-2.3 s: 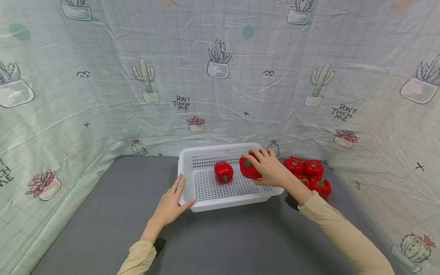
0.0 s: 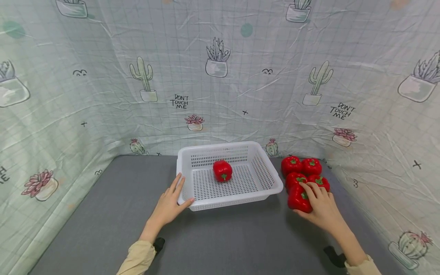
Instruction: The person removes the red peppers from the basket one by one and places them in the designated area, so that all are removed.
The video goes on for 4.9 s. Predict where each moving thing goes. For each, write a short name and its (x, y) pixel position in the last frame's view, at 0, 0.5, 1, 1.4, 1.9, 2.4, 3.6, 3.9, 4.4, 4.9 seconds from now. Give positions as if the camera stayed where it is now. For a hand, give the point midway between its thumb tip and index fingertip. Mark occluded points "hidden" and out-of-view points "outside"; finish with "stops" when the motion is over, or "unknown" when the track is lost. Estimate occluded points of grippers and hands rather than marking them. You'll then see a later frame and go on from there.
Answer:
right hand: (298, 200) (301, 203) (300, 204) (300, 203) (302, 202) (301, 203) (297, 199) (292, 189) (275, 167) (249, 152)

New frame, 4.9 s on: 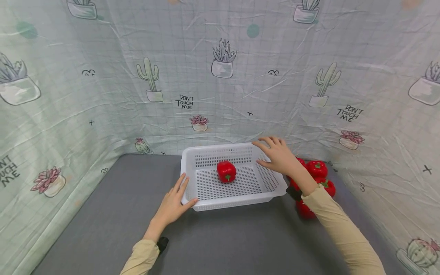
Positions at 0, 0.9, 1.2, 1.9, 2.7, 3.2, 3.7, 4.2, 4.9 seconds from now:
red bell pepper: (226, 172) (226, 172) (226, 172) (226, 172) (227, 172) (228, 173) (231, 171) (232, 168) (237, 163)
right hand: (254, 153) (231, 145) (229, 153) (225, 170) (226, 175) (226, 175) (228, 173) (229, 171) (235, 165)

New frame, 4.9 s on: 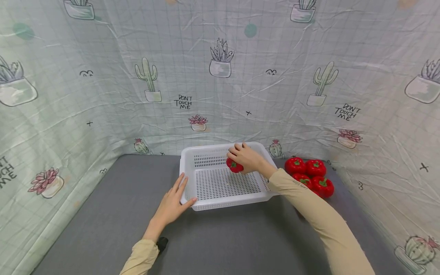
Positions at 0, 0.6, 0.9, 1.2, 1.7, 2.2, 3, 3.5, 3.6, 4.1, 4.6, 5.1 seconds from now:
red bell pepper: (236, 163) (238, 165) (243, 166) (248, 170) (259, 174) (272, 181) (292, 185) (305, 188) (308, 189) (323, 190) (333, 193) (338, 197)
right hand: (233, 165) (235, 168) (239, 169) (244, 172) (254, 176) (268, 183) (292, 186) (307, 188) (310, 188) (326, 189) (337, 189) (340, 191)

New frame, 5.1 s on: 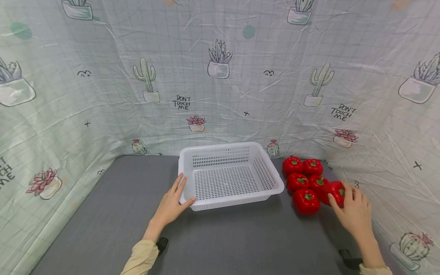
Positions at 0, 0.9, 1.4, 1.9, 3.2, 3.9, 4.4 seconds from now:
red bell pepper: (334, 195) (332, 200) (330, 202) stops
right hand: (337, 189) (329, 197) (326, 198) (328, 197) (328, 201) (328, 198) unknown

